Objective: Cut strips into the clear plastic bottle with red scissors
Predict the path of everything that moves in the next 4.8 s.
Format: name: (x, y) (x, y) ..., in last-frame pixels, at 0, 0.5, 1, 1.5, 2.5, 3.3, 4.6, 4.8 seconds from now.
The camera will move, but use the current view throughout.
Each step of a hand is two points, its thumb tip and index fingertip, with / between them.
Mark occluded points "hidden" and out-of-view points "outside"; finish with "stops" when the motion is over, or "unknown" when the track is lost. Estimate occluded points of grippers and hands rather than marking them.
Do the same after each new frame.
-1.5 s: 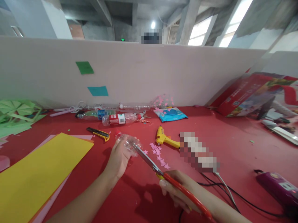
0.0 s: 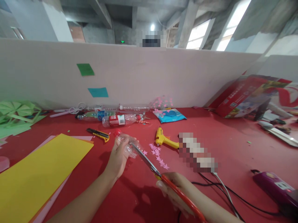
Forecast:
clear plastic bottle top with red cap: (127, 142) (128, 144) (130, 146) (129, 146) (132, 147) (133, 149) (129, 146) (129, 146)
red-handled scissors: (162, 177) (162, 176) (162, 175) (162, 175) (161, 177) (161, 176) (163, 171) (163, 171)
left hand: (129, 138)/(127, 137) (132, 140)/(129, 138) (133, 144)/(132, 140) (133, 143)/(132, 140) (137, 147)/(136, 142) (140, 150)/(138, 146) (129, 141)/(128, 136) (128, 138)/(127, 137)
right hand: (153, 183)/(167, 193) (152, 180)/(166, 194) (152, 178)/(164, 194) (152, 180)/(166, 193) (151, 181)/(165, 193) (153, 182)/(167, 193) (154, 176)/(170, 183) (154, 178)/(170, 184)

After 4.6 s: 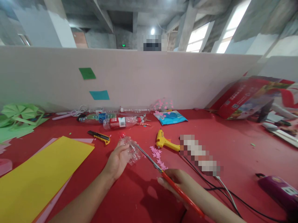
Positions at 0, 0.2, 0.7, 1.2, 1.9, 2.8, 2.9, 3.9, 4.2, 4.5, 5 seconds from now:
clear plastic bottle top with red cap: (130, 149) (129, 149) (128, 147) (124, 145) (129, 147) (129, 148) (129, 148) (131, 149) stops
left hand: (129, 143)/(128, 138) (128, 141)/(128, 139) (125, 144)/(125, 139) (124, 138)/(122, 138) (130, 141)/(128, 140) (131, 141)/(128, 141) (131, 141)/(128, 141) (135, 145)/(131, 142) (135, 146)/(131, 141) (137, 148)/(133, 142) (139, 150)/(135, 144)
right hand: (155, 180)/(171, 187) (155, 181)/(171, 188) (155, 181)/(170, 189) (160, 182)/(172, 194) (156, 185)/(167, 198) (154, 183)/(167, 198) (153, 183)/(167, 197) (153, 182)/(165, 198) (151, 184)/(168, 197) stops

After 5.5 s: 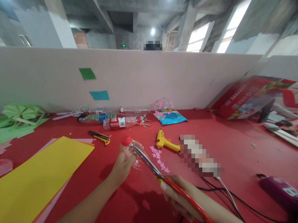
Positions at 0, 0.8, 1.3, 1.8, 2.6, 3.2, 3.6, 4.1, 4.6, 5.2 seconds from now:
clear plastic bottle top with red cap: (133, 152) (132, 152) (126, 146) (128, 148) (126, 145) (126, 145) (125, 145) (129, 147) stops
left hand: (139, 152)/(137, 146) (139, 151)/(137, 146) (129, 143)/(126, 139) (129, 143)/(126, 139) (127, 143)/(126, 139) (125, 142)/(125, 139) (126, 139)/(124, 139) (130, 141)/(129, 140) stops
right hand: (155, 181)/(167, 195) (152, 186)/(170, 200) (156, 183)/(167, 196) (156, 182)/(171, 189) (158, 183)/(174, 189) (157, 184)/(175, 189) (162, 182)/(174, 195) (158, 186)/(169, 198) (156, 187)/(168, 200) (154, 186)/(167, 196)

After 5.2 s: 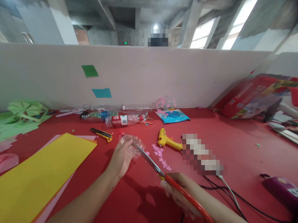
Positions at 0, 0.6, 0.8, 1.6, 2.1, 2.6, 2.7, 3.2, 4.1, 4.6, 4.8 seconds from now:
clear plastic bottle top with red cap: (131, 144) (132, 146) (132, 145) (134, 146) (136, 148) (135, 148) (135, 148) (135, 148) (136, 149) (130, 145) (130, 144)
left hand: (134, 139)/(131, 138) (136, 141)/(132, 137) (135, 141)/(131, 137) (138, 145)/(135, 139) (142, 147)/(138, 142) (141, 147)/(137, 141) (141, 148)/(137, 140) (141, 148)/(137, 141) (143, 148)/(138, 142) (131, 139)/(129, 138) (132, 141)/(129, 137)
right hand: (156, 183)/(169, 193) (154, 182)/(167, 195) (152, 182)/(168, 193) (153, 181)/(168, 193) (153, 179)/(169, 193) (153, 181)/(170, 194) (154, 179)/(170, 193) (156, 178)/(170, 192) (157, 176)/(167, 194) (156, 180)/(173, 187) (155, 180)/(173, 185)

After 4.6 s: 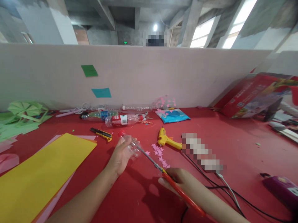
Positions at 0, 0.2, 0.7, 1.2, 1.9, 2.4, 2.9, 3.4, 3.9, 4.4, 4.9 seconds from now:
clear plastic bottle top with red cap: (130, 144) (130, 144) (125, 142) (112, 148) (115, 151) (117, 151) (116, 151) (114, 150) (116, 151) (119, 153) (121, 154)
red-handled scissors: (165, 174) (165, 173) (166, 163) (152, 170) (154, 180) (155, 181) (155, 183) (154, 185) (153, 184) stops
left hand: (131, 138)/(129, 137) (131, 140)/(129, 137) (125, 139)/(125, 135) (111, 144)/(110, 142) (116, 145)/(114, 143) (118, 145)/(115, 143) (118, 144)/(114, 143) (115, 144)/(113, 142) (119, 146)/(115, 143) (124, 148)/(120, 145) (126, 150)/(123, 146)
right hand: (156, 180)/(173, 186) (155, 180)/(173, 185) (155, 167)/(166, 178) (142, 177)/(154, 185) (147, 187)/(161, 199) (148, 189)/(161, 202) (147, 186)/(160, 202) (143, 191)/(160, 200) (141, 189)/(160, 199) (142, 186)/(159, 201) (143, 184)/(157, 201)

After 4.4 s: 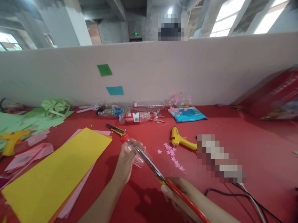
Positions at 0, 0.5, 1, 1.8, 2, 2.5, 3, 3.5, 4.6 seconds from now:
clear plastic bottle top with red cap: (133, 151) (135, 151) (135, 152) (138, 154) (138, 153) (138, 154) (133, 148) (129, 144) (129, 147)
red-handled scissors: (167, 182) (167, 181) (167, 179) (167, 178) (167, 178) (168, 178) (167, 174) (172, 176) (169, 180)
left hand: (138, 147)/(134, 143) (140, 149)/(137, 144) (141, 150)/(138, 144) (144, 152)/(140, 145) (144, 152)/(141, 146) (145, 153)/(140, 144) (129, 143)/(130, 140) (125, 138)/(126, 138) (127, 142)/(129, 139)
right hand: (156, 184)/(171, 198) (157, 182)/(169, 199) (154, 183)/(171, 196) (155, 183)/(171, 195) (156, 183)/(172, 196) (159, 180)/(169, 198) (157, 179)/(174, 187) (162, 185)/(178, 188) (159, 187)/(176, 197)

